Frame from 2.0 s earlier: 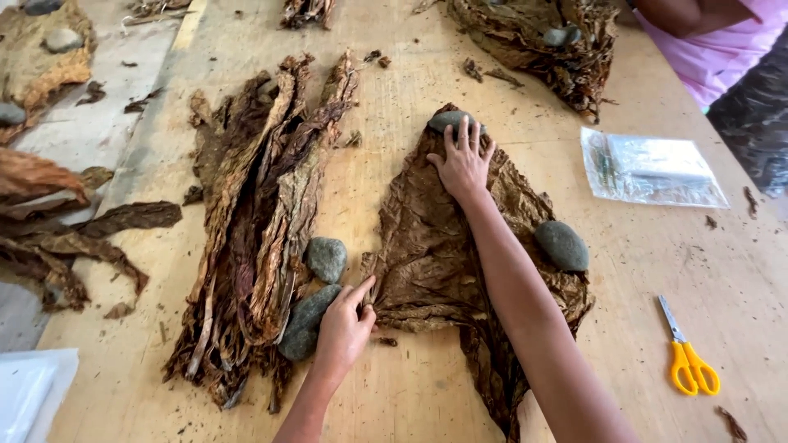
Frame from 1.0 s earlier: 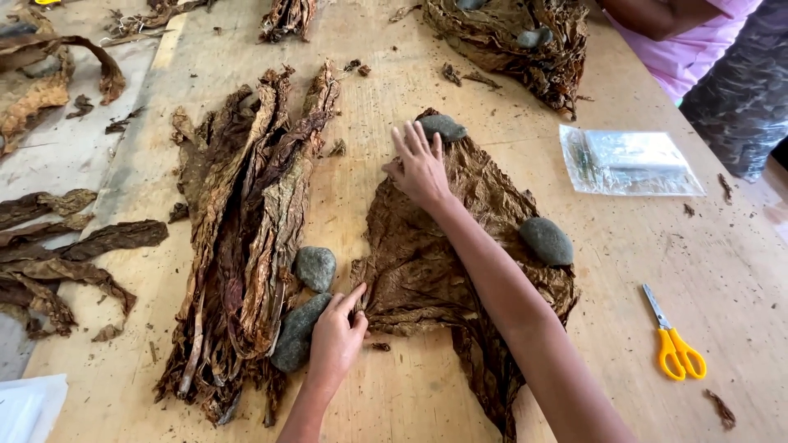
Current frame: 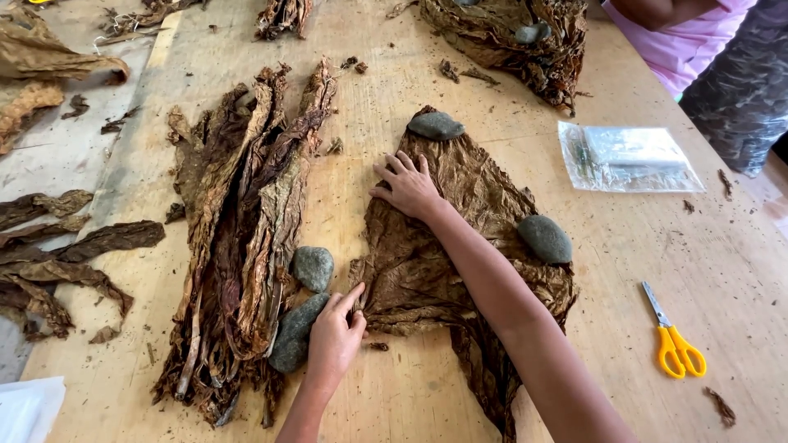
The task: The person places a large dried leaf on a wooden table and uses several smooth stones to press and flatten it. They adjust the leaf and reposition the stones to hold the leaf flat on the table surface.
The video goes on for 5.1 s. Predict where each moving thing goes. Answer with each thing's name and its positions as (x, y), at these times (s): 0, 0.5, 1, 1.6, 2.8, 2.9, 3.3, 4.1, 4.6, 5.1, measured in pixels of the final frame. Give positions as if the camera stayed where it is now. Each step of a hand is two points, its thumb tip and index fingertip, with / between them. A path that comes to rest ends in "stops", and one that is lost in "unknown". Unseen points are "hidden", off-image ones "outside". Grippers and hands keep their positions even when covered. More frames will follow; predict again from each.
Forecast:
large dried brown leaf: (456, 252) (455, 253) (459, 253) (463, 261) (470, 292) (472, 293) (475, 308) (479, 310) (475, 316) (477, 309)
left hand: (357, 313)/(362, 282) (357, 313)/(363, 283) (359, 313)/(367, 281) (385, 308)/(384, 287) (422, 398)/(426, 385) (419, 395)/(427, 387) (402, 423)/(413, 416) (400, 423)/(411, 419) (403, 442)/outside outside
right hand: (367, 189)/(372, 165) (367, 190)/(373, 166) (370, 198)/(376, 174) (520, 347)/(508, 310) (585, 408)/(580, 388) (589, 401)/(581, 395) (620, 422)/(609, 423) (627, 440)/(621, 435) (616, 438)/(607, 438) outside

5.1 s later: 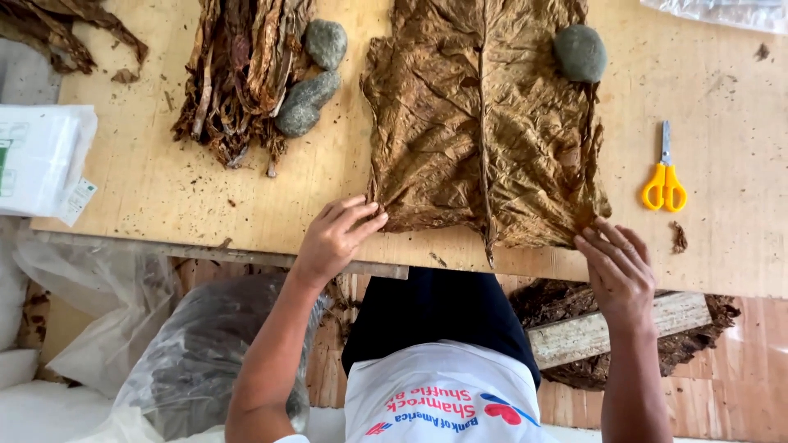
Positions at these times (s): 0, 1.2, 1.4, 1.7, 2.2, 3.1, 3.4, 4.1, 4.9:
elongated gray stone: (307, 103) (307, 103) (307, 103) (307, 103) (318, 84) (520, 150) (576, 205) (544, 202) (544, 202)
small round gray stone: (325, 43) (325, 43) (325, 43) (325, 43) (325, 43) (325, 43) (325, 43) (322, 39) (347, 46)
left hand: (369, 220)/(383, 216) (399, 263)/(391, 220) (399, 261)/(390, 226) (406, 254)/(399, 224) (336, 97)/(307, 67) (522, 173)/(535, 128) (565, 215)/(580, 199) (349, 59)/(336, 28) (372, 58)/(342, 22)
right hand: (588, 247)/(577, 242) (564, 285)/(573, 247) (570, 268)/(571, 248) (566, 260)/(568, 246) (557, 262)/(557, 244) (538, 261)/(547, 239) (534, 265)/(544, 240) (548, 260)/(555, 251) (373, 233)/(375, 200)

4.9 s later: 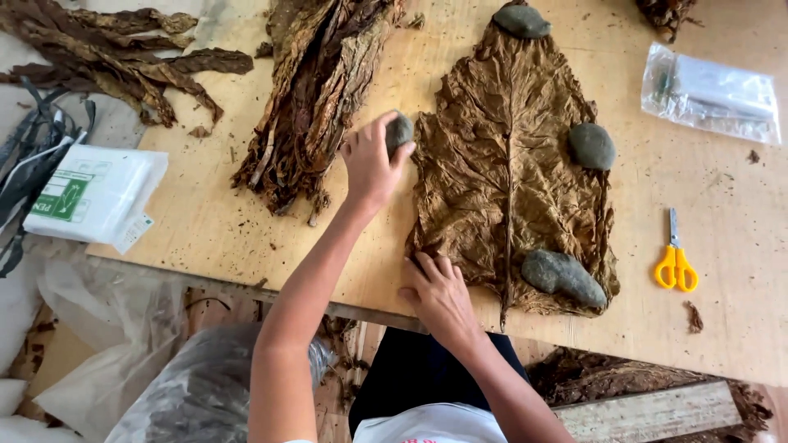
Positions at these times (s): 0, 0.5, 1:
small round gray stone: (396, 134) (405, 191) (443, 240)
left hand: (415, 144)/(393, 115) (420, 203)/(404, 169) (447, 269)/(450, 229)
right hand: (400, 293)/(405, 262) (413, 274)/(410, 266) (398, 308)/(400, 297)

